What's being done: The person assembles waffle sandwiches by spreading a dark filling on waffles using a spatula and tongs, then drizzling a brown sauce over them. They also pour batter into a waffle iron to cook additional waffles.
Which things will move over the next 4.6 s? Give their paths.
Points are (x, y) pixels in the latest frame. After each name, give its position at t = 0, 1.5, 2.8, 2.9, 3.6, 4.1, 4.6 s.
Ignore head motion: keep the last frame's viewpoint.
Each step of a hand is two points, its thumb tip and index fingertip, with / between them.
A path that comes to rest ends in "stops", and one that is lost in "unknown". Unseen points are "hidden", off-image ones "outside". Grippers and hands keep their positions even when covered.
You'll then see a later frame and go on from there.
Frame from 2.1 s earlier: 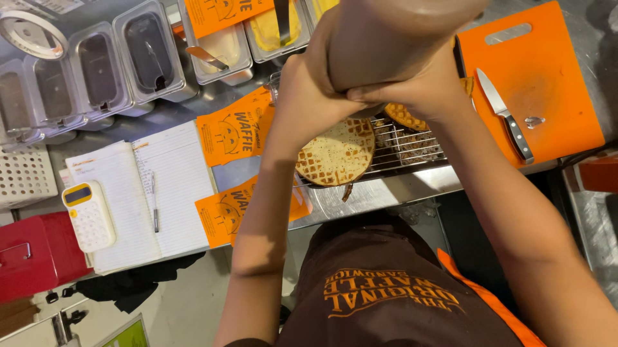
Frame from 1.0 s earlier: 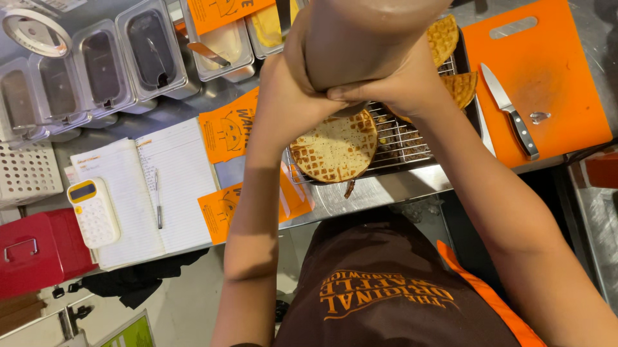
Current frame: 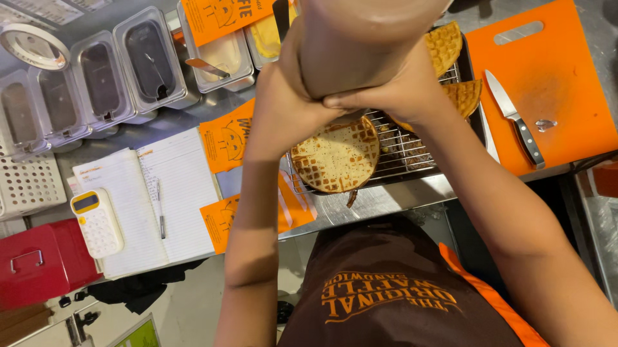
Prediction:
squeeze bottle of brown sauce: (359, 43) (354, 47) (381, 54) (379, 57) (373, 60) (380, 66) (396, 69)
left hand: (357, 97)/(336, 54) (360, 106)/(332, 50) (369, 109)/(344, 51) (370, 107)/(348, 55) (370, 110)/(352, 85) (369, 116)/(353, 88) (377, 119)/(358, 59)
right hand: (335, 108)/(353, 19) (337, 115)/(350, 31) (349, 119)/(368, 34) (350, 119)/(368, 37) (348, 120)/(371, 34) (350, 124)/(364, 43) (356, 128)/(368, 64)

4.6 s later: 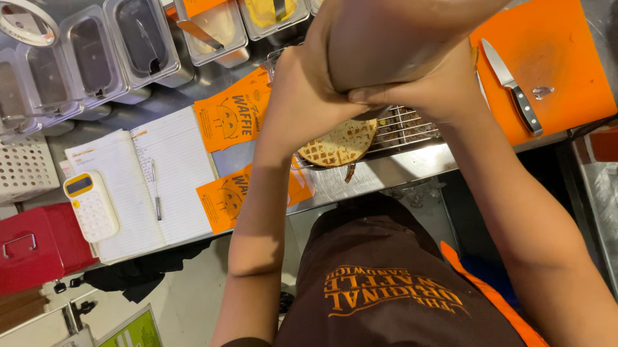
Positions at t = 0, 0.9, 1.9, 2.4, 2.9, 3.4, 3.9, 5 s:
squeeze bottle of brown sauce: (398, 39) (410, 54) (420, 69) (426, 72) (431, 77) (436, 78) (443, 77) (458, 68)
left hand: (378, 94)/(357, 29) (397, 103)/(374, 56) (396, 118)/(371, 84) (399, 125)/(378, 84) (408, 120)/(391, 48) (403, 131)/(385, 77) (410, 130)/(393, 52) (409, 121)/(388, 84)
right hand: (356, 103)/(368, 34) (369, 109)/(385, 38) (369, 122)/(387, 57) (374, 127)/(391, 58) (375, 130)/(389, 60) (377, 132)/(392, 66) (381, 131)/(399, 66) (384, 125)/(403, 61)

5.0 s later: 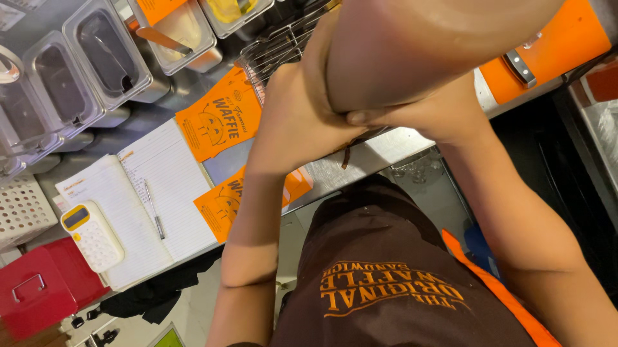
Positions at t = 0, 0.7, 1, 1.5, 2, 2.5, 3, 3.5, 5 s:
squeeze bottle of brown sauce: (420, 50) (410, 42) (419, 39) (396, 38) (383, 40) (376, 39) (387, 33) (420, 29) (415, 17)
left hand: (379, 114)/(352, 78) (370, 120)/(346, 46) (365, 122)/(342, 52) (361, 115)/(334, 30) (351, 112)/(312, 22) (344, 118)/(311, 28) (354, 114)/(321, 19) (375, 114)/(348, 24) (389, 82)/outside
right hand: (353, 123)/(362, 51) (348, 129)/(354, 63) (351, 131)/(355, 59) (342, 129)/(349, 61) (332, 131)/(335, 67) (329, 129)/(333, 58) (335, 128)/(341, 47) (354, 128)/(364, 56) (360, 90)/(367, 4)

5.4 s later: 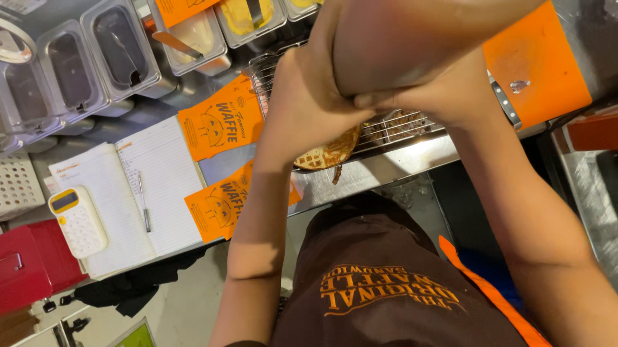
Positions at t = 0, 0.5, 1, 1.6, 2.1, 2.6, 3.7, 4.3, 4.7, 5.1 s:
squeeze bottle of brown sauce: (413, 40) (397, 35) (412, 32) (400, 24) (391, 24) (364, 31) (346, 36) (337, 51) (326, 45) (333, 38)
left hand: (386, 96)/outside (381, 83)/outside (370, 87)/outside (372, 93)/(324, 3) (375, 89)/(321, 6) (364, 85)/(304, 2) (349, 104)/(285, 20) (350, 124)/(286, 45) (350, 111)/(282, 29) (358, 100)/(290, 15)
right hand: (364, 102)/(372, 28) (360, 93)/(361, 23) (362, 104)/(357, 28) (352, 105)/(352, 26) (350, 106)/(348, 19) (337, 102)/(337, 11) (327, 117)/(324, 24) (327, 134)/(320, 48) (320, 122)/(316, 27) (325, 108)/(319, 19)

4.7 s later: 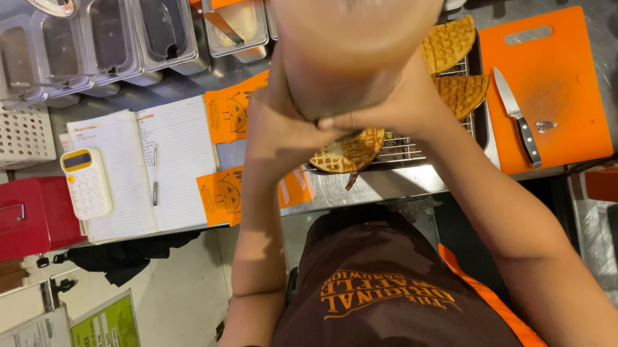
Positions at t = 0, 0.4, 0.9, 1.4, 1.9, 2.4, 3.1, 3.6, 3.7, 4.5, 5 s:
squeeze bottle of brown sauce: (350, 54) (358, 48) (367, 43) (368, 39) (377, 40) (407, 39) (438, 27) (435, 30) (436, 28) (444, 39) (393, 37)
left hand: (361, 122)/(309, 30) (370, 112)/(319, 19) (374, 110)/(319, 10) (375, 101)/(319, 3) (382, 99)/(328, 2) (392, 103)/(349, 9) (410, 105)/(377, 4) (416, 98)/outside (416, 98)/outside (409, 108)/(383, 13) (393, 102)/(350, 1)
right hand: (331, 127)/(343, 35) (337, 114)/(347, 27) (342, 112)/(357, 14) (345, 108)/(357, 17) (348, 112)/(365, 19) (362, 114)/(381, 21) (380, 110)/(402, 21) (385, 107)/(407, 18) (386, 105)/(407, 18) (384, 118)/(406, 29) (365, 111)/(390, 14)

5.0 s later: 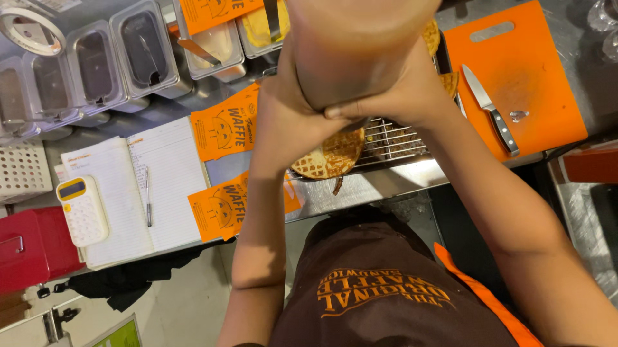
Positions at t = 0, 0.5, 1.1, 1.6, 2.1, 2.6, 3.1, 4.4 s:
squeeze bottle of brown sauce: (355, 48) (357, 53) (380, 79) (362, 102) (401, 111) (445, 123) (423, 129) (603, 65)
left hand: (363, 108)/(311, 20) (362, 112)/(311, 27) (371, 150)/(333, 85) (363, 167)/(320, 95) (364, 161)/(351, 80) (304, 149)/(298, 120) (219, 164)/(245, 158) (236, 142)/(246, 137)
right hand: (338, 118)/(350, 28) (338, 122)/(349, 34) (351, 159)/(359, 81) (341, 176)/(350, 90) (350, 164)/(368, 95) (439, 115)/(429, 104) (431, 120)/(413, 110) outside/(614, 44)

